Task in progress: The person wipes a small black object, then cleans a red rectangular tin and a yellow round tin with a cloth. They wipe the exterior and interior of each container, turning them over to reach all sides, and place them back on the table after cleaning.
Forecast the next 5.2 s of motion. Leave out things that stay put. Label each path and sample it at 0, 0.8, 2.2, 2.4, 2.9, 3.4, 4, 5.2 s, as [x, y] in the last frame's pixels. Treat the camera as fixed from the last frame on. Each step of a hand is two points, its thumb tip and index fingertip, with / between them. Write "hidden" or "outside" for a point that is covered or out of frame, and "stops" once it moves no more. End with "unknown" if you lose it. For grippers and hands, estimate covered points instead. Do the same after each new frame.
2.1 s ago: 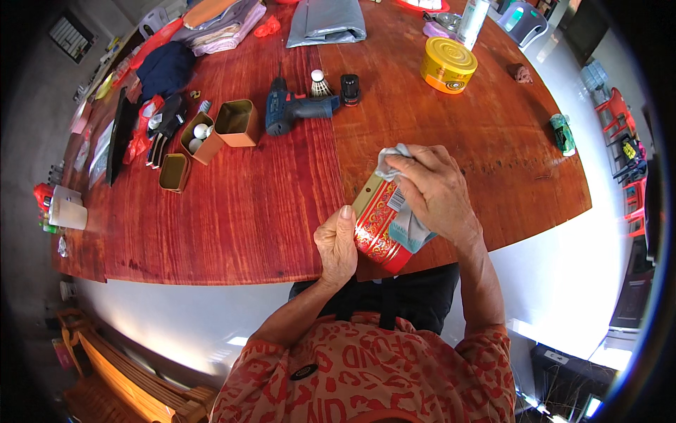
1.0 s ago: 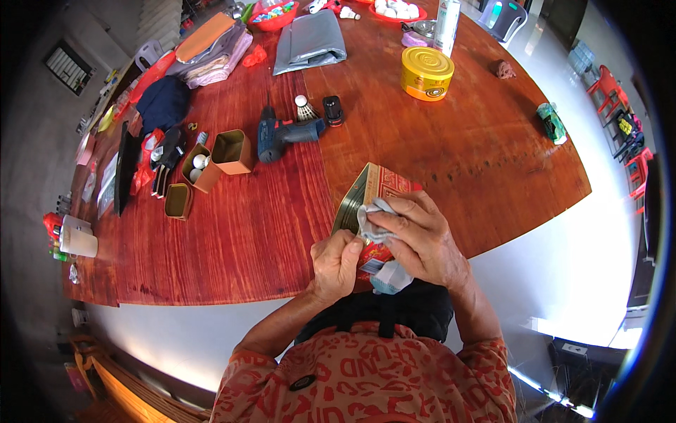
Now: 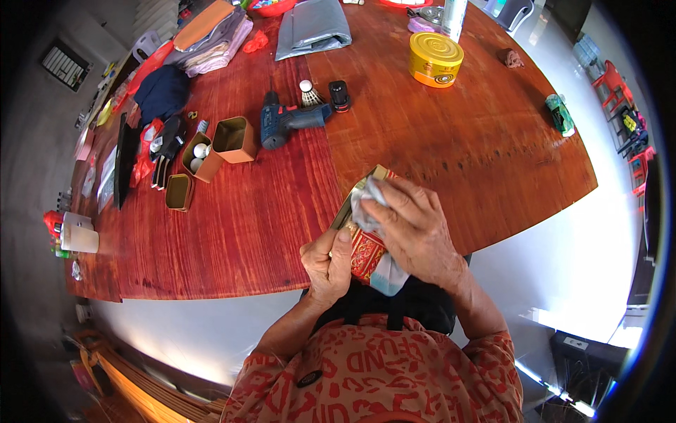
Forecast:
red and gold rectangular tin: [367, 231] [369, 226] [363, 234] [368, 221] [383, 238] [383, 225] [357, 232] [379, 231]
grey cloth with teal edge: [374, 217] [373, 221] [383, 205] [390, 216] [410, 212] [377, 246] [397, 214] [462, 182]
left hand: [345, 230]/[344, 249] [327, 231]/[333, 255] [362, 196]/[352, 199] [365, 221]/[347, 224] [358, 252]/[342, 248] [348, 250]/[340, 245] [327, 251]/[318, 238] [351, 242]/[330, 242]
right hand: [380, 229]/[370, 203] [377, 236]/[373, 207] [384, 212]/[383, 184] [398, 228]/[391, 198] [408, 188]/[399, 172] [387, 260]/[373, 231] [392, 186]/[376, 173] [468, 175]/[480, 162]

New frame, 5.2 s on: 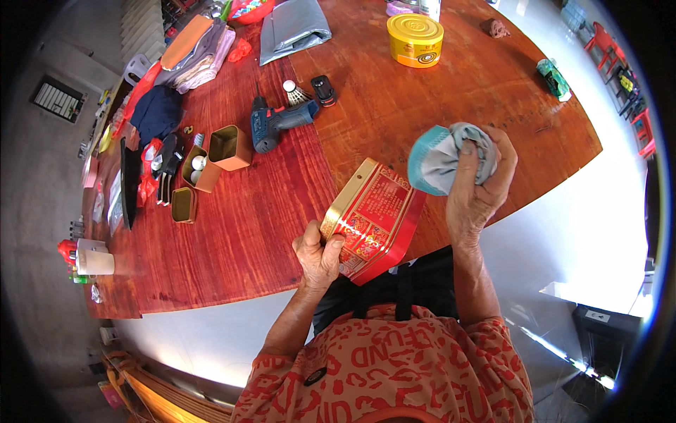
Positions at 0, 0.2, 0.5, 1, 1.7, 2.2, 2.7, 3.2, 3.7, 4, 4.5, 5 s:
red and gold rectangular tin: [373, 220] [364, 222] [365, 221] [370, 216] [363, 247] [373, 234] [369, 229] [356, 226] [341, 257] [347, 256] [355, 243] [347, 228]
grey cloth with teal edge: [449, 159] [396, 196] [377, 232] [354, 243] [354, 225] [392, 174] [391, 180] [331, 274] [357, 205] [356, 209] [370, 183] [381, 181]
left hand: [345, 234]/[326, 236] [346, 230]/[327, 232] [352, 240]/[333, 233] [356, 241]/[336, 233] [333, 222]/[323, 255] [331, 226]/[322, 255] [326, 231]/[321, 251] [315, 256]/[313, 234] [300, 258]/[305, 266] [309, 255]/[313, 253] [315, 255]/[312, 250] [287, 229]/[300, 248]
right hand: [454, 151]/[466, 136] [394, 207]/[393, 173] [383, 247]/[369, 211] [365, 255]/[344, 228] [359, 237]/[348, 207] [386, 190]/[379, 175] [388, 198]/[379, 168] [340, 277]/[327, 249] [354, 216]/[347, 191] [353, 224]/[348, 191] [366, 195]/[362, 172] [381, 180]/[366, 178]

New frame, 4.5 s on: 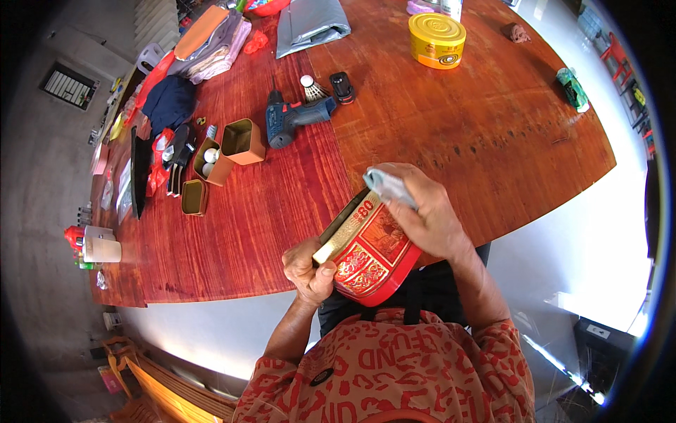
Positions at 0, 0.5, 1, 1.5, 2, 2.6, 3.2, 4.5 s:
red and gold rectangular tin: [370, 247] [362, 231] [363, 216] [350, 212] [361, 197] [353, 204] [353, 197] [368, 183]
grey cloth with teal edge: [389, 187] [398, 184] [409, 187] [380, 203] [340, 230] [399, 176] [381, 227] [406, 206]
left hand: [329, 259]/[325, 252] [301, 230]/[313, 249] [310, 209]/[335, 229] [288, 199]/[317, 215] [282, 196]/[314, 192] [280, 191]/[311, 193] [274, 190]/[303, 187] [331, 180]/[345, 166]
right hand: [384, 200]/[381, 176] [398, 184]/[382, 180] [405, 194]/[408, 164] [373, 226]/[380, 186] [355, 244]/[338, 209] [409, 194]/[407, 159] [397, 244]/[384, 211] [403, 218]/[396, 194]

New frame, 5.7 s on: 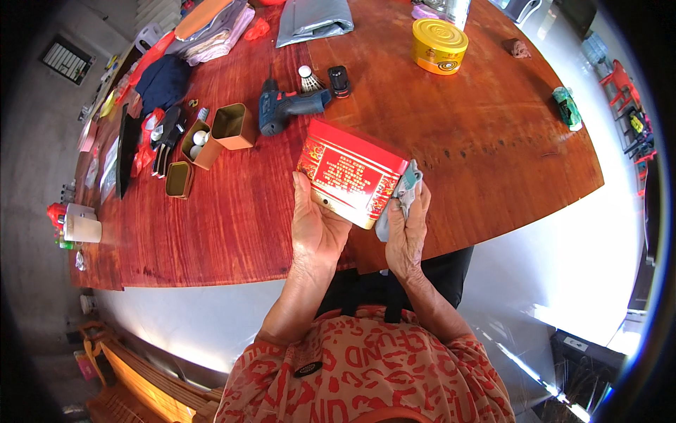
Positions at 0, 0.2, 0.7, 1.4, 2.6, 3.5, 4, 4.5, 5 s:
red and gold rectangular tin: [351, 172] [346, 170] [352, 159] [392, 201] [358, 166] [380, 61] [364, 55] [363, 51] [364, 57]
grey cloth with teal edge: [402, 194] [392, 203] [416, 198] hidden [431, 197] [448, 161] [443, 165] stops
left hand: [292, 176]/[322, 155] [281, 176]/[311, 155] [364, 210]/[356, 192] [411, 279]/[408, 263] [395, 222]/[382, 219] [411, 95]/[404, 84] [397, 78]/[388, 73] [399, 80]/[380, 56] [448, 66]/[420, 19]
right hand: [390, 202]/[412, 171] [383, 203]/[393, 176] [403, 214]/[417, 164] [434, 178]/[410, 160] [432, 196]/[429, 178] [445, 163]/[450, 149] [442, 169]/[447, 151] [434, 179]/[443, 152] [436, 179]/[445, 155]

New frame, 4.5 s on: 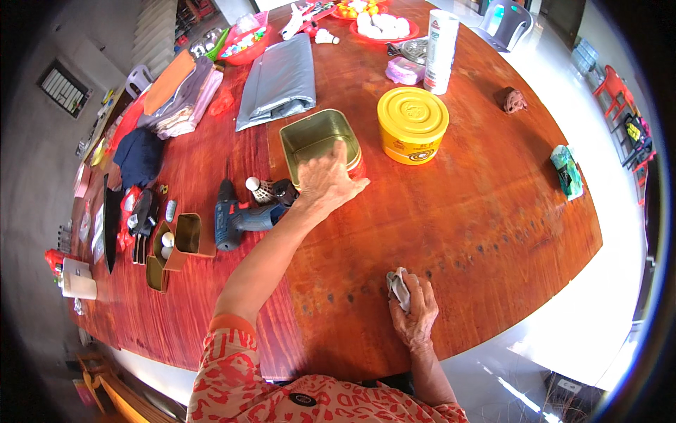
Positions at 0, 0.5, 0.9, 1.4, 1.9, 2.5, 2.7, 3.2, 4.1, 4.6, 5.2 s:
grey cloth with teal edge: [398, 288] [402, 293] [469, 221] [460, 248] [434, 287] [434, 255] [435, 248] [451, 263] [410, 295] [414, 258] [407, 295]
yellow round tin: [412, 125] [412, 123] [421, 130] [426, 254] [411, 276] [412, 276] [412, 274] [422, 275] [426, 277] [415, 289] [431, 289]
left hand: [363, 179]/[341, 149] [424, 153]/[390, 92] [433, 162]/[405, 105] [419, 298]/[424, 229] [407, 303]/[396, 254] [405, 305]/[391, 254] [408, 301]/[393, 257] [402, 287]/[392, 248] [391, 275]/[397, 249] [394, 280]/[398, 251] [397, 272]/[409, 255]
right hand: [396, 297]/[405, 274] [396, 302]/[407, 278] [472, 218]/[471, 207] [454, 269]/[467, 232] [429, 309]/[437, 282] [439, 272]/[436, 247] [443, 265]/[439, 238] [448, 287]/[456, 257] [415, 314]/[411, 290] [417, 281]/[418, 252] [415, 308]/[407, 284]

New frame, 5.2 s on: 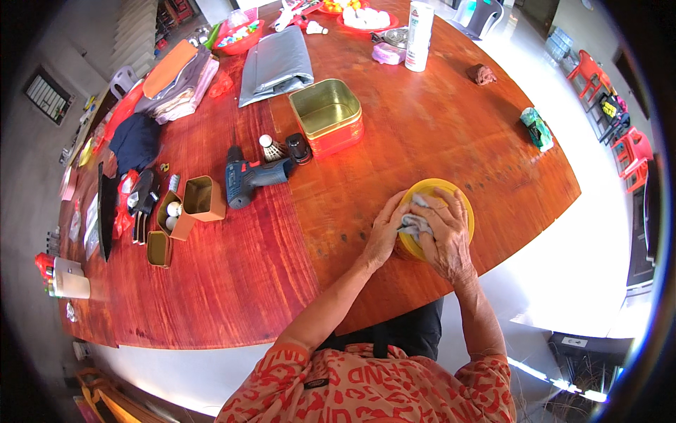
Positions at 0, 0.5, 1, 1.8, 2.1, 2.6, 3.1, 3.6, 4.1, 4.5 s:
grey cloth with teal edge: [416, 219] [417, 214] [418, 217] [410, 241] [416, 254] [413, 216] [440, 240] [425, 208] [395, 274] [433, 215]
yellow round tin: [434, 220] [435, 220] [434, 224] [437, 223] [438, 223] [433, 224] [430, 223] [427, 240] [428, 241] [419, 240]
left hand: [403, 203]/[410, 192] [402, 200]/[410, 193] [403, 201]/[411, 196] [404, 200]/[411, 196] [412, 203]/[417, 199] [401, 199]/[408, 194] [403, 202]/[408, 195] [396, 217]/[402, 204] [398, 218]/[407, 202] [394, 223]/[400, 205]
right hand: [425, 231]/[415, 208] [420, 233]/[417, 203] [422, 229]/[418, 204] [417, 257]/[412, 227] [423, 272]/[418, 242] [418, 224]/[418, 195] [442, 251]/[445, 230] [426, 223]/[434, 197] [400, 284]/[395, 269] [436, 229]/[440, 207]

